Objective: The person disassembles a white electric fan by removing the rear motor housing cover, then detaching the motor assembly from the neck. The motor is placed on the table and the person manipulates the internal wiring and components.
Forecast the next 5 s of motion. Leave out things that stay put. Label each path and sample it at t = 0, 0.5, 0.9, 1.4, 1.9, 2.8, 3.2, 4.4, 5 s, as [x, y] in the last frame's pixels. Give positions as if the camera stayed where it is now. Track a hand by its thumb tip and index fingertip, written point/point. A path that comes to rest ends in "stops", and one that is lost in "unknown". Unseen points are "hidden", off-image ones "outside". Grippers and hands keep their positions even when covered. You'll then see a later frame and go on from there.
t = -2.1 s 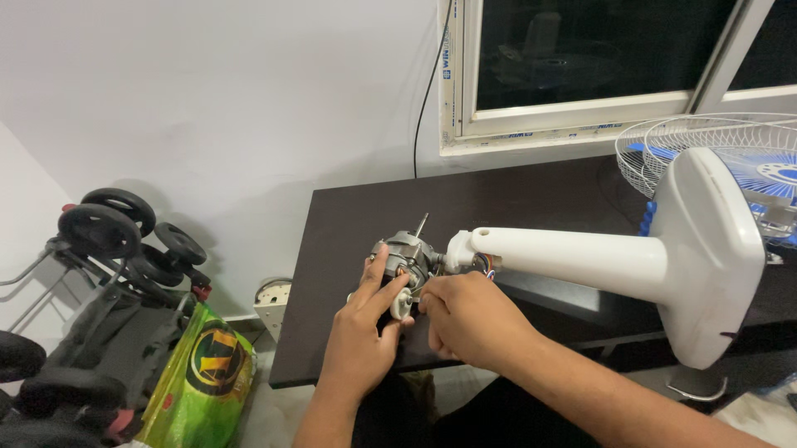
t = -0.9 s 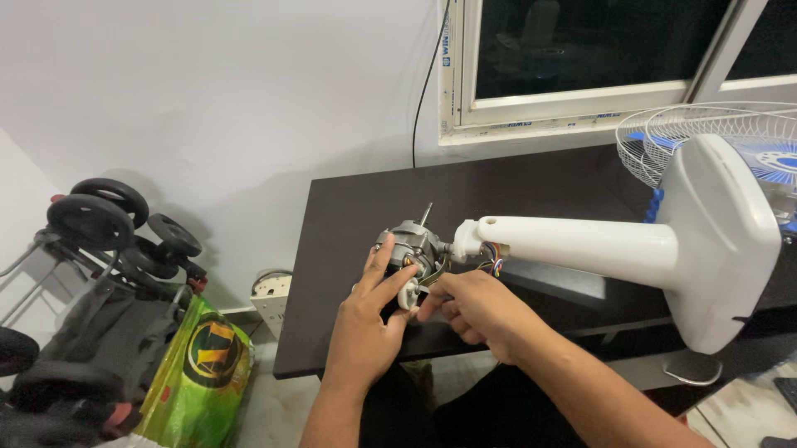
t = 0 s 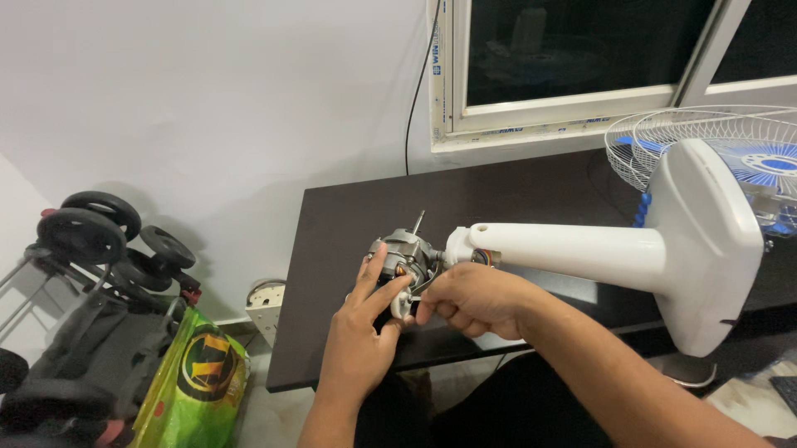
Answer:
right hand: [428, 295]/[426, 320] [432, 329]/[428, 313] [428, 294]/[418, 320] stops

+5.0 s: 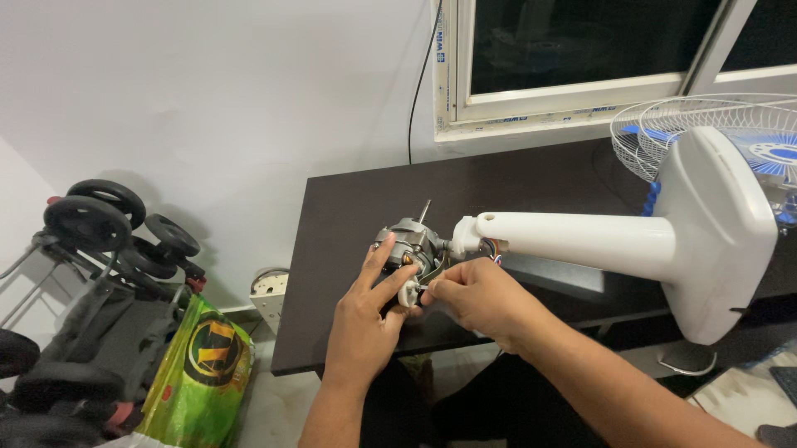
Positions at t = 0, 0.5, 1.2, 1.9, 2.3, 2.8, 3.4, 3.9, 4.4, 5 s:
right hand: [432, 289]/[428, 310] [431, 294]/[434, 306] [442, 314]/[429, 300] [434, 297]/[427, 320] [448, 289]/[435, 313] [445, 295]/[438, 317] [444, 293]/[439, 310] [441, 301]/[454, 317] [433, 290]/[445, 306] [436, 287]/[441, 311]

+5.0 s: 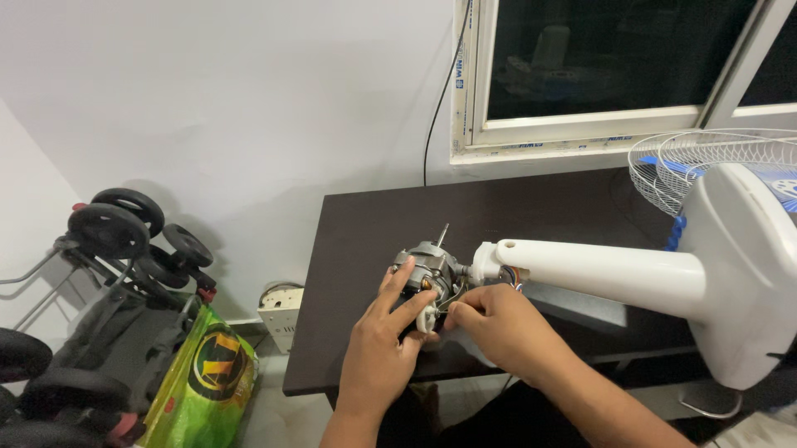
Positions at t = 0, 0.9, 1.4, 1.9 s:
right hand: [451, 310]/[455, 334] [452, 309]/[453, 328] [448, 317]/[451, 334] [450, 327]/[448, 318]

